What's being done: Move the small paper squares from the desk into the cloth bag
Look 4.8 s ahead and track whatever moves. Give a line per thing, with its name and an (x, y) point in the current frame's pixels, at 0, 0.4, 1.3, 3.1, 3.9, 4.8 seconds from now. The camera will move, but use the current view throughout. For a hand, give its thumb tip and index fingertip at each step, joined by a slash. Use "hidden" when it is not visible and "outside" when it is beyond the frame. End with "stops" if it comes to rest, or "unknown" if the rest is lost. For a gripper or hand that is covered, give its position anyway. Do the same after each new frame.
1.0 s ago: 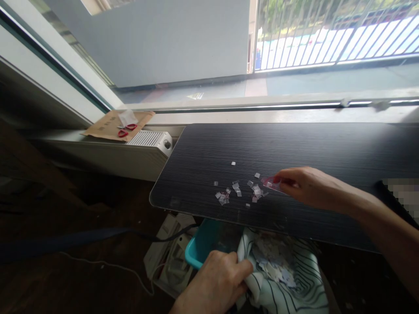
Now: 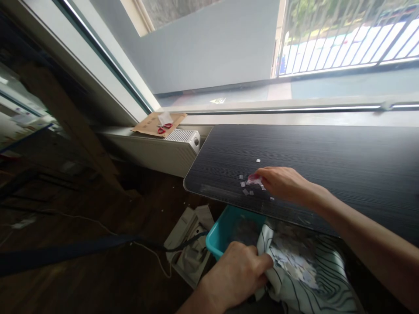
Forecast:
pink plastic protractor: (255, 181) (269, 173) (337, 190) stops
basket lined with striped cloth bag: (302, 266) (296, 266) (326, 276) (305, 235) hidden (295, 265)
teal plastic bin: (236, 232) (230, 232) (253, 240) (250, 218) hidden (238, 245)
small paper squares: (252, 184) (260, 182) (268, 183) stops
left hand: (266, 275)/(263, 272) (260, 276)/(257, 272) (293, 278)/(288, 267) (281, 247)/(277, 235) unknown
right hand: (262, 179)/(253, 180) (276, 176)/(269, 176) (373, 229)/(356, 207) outside outside outside

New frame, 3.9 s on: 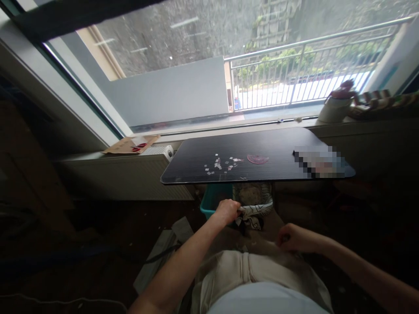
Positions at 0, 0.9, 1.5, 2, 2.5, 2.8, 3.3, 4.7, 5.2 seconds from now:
basket lined with striped cloth bag: hidden (246, 213) (243, 210) (240, 208) (240, 208) (242, 207) (241, 206) (244, 218) (243, 217)
teal plastic bin: hidden (207, 212) (204, 210) (202, 208) (202, 206) (204, 205) (204, 204) (202, 217) (199, 218)
right hand: (283, 247)/(278, 249) (311, 253)/(306, 255) (282, 244)/(276, 248) (240, 252)/(235, 248) (251, 249)/(250, 252) (263, 229)/(265, 235) (236, 214)/(236, 221) (255, 239)/(256, 243) (263, 270)/(262, 278)

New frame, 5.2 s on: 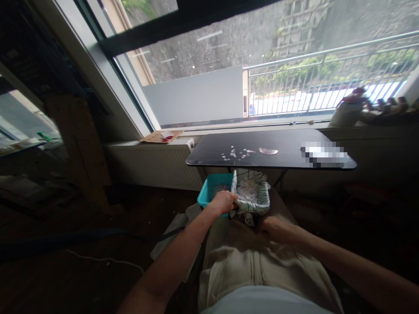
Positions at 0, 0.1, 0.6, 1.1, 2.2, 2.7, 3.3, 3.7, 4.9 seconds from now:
pink plastic protractor: (268, 151) (268, 151) (268, 151) (268, 151) (265, 152) (262, 152) (262, 154) (261, 153) (256, 163)
basket lined with striped cloth bag: (251, 192) (251, 192) (253, 196) (256, 198) (258, 190) (256, 188) (254, 187) (254, 184) (262, 184)
teal plastic bin: (216, 189) (215, 189) (218, 191) (219, 192) (223, 185) (222, 181) (220, 181) (220, 179) (227, 182)
right hand: (265, 235)/(264, 241) (271, 239)/(268, 245) (274, 254)/(272, 261) (250, 179)/(251, 184) (265, 154)/(266, 154) (268, 155)/(266, 154) (264, 156)/(266, 155) (261, 159)/(264, 157) (265, 168)/(256, 161)

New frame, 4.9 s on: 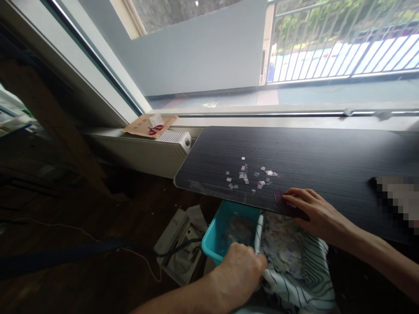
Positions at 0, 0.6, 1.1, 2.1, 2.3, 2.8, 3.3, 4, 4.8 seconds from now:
pink plastic protractor: (282, 198) (286, 202) (283, 205) (234, 186) (236, 195) (232, 203) (224, 195) (248, 181) (254, 196)
basket lined with striped cloth bag: (292, 257) (303, 268) (298, 264) (276, 247) (278, 248) (280, 252) (281, 251) (285, 252) (289, 256)
teal plastic bin: (232, 230) (237, 236) (234, 235) (223, 227) (224, 226) (224, 227) (224, 227) (227, 229) (230, 229)
left hand: (260, 275)/(257, 273) (269, 289)/(264, 283) (265, 288)/(260, 283) (246, 266)/(244, 267) (247, 266)/(246, 268) (248, 267)/(248, 268) (247, 268)/(247, 269) (251, 270)/(251, 271) (255, 268)/(255, 269)
right hand: (297, 213)/(282, 198) (289, 212)/(278, 194) (291, 213)/(277, 194) (245, 185)/(239, 189) (250, 192)/(247, 196) (245, 201)/(243, 205) (237, 195)/(234, 199) (257, 183)/(253, 184) (262, 198)/(258, 198)

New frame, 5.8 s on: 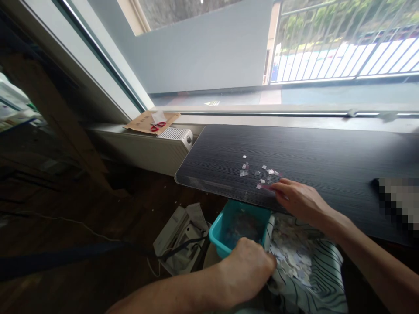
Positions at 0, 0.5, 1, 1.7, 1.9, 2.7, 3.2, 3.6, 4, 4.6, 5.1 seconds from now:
pink plastic protractor: (268, 188) (262, 187) (271, 179) (271, 177) (260, 194) (250, 202) (264, 202) (284, 175) (273, 179) (271, 190) (262, 204)
basket lined with striped cloth bag: (302, 260) (302, 259) (301, 260) (302, 262) (302, 261) (303, 270) (306, 270) (309, 265) (308, 263) (308, 265) (307, 268)
right hand: (280, 189)/(271, 187) (269, 193)/(262, 193) (278, 186)/(270, 185) (277, 186)/(269, 183) (270, 196)/(262, 195) (259, 202)/(252, 203) (275, 210)/(267, 211) (291, 178)/(285, 177) (281, 178)/(274, 178) (280, 195)/(270, 194) (273, 205)/(265, 206)

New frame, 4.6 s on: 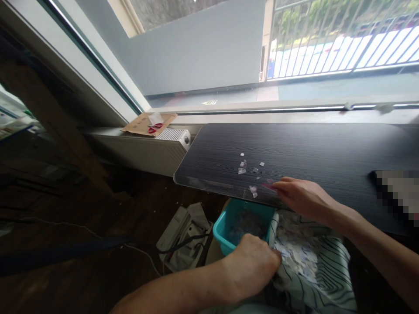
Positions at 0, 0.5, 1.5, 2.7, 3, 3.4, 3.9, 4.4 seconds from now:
pink plastic protractor: (269, 187) (260, 201) (260, 193) (255, 195) (259, 200) (268, 191) (264, 181) (258, 196)
basket lined with striped cloth bag: (307, 259) (306, 262) (304, 257) (305, 260) (304, 259) (304, 257) (300, 254) (299, 254)
left hand: (269, 266)/(269, 267) (268, 265)/(267, 267) (265, 263)/(266, 264) (267, 261)/(266, 264) (266, 263)/(265, 264) (266, 263)/(266, 264) (262, 262)/(262, 263) (261, 259)/(261, 260)
right hand: (278, 192)/(268, 191) (271, 201)/(263, 203) (273, 194)/(265, 195) (268, 199)/(261, 201) (273, 200)/(264, 201) (280, 190)/(271, 191) (272, 179)/(265, 180) (267, 196)/(262, 199)

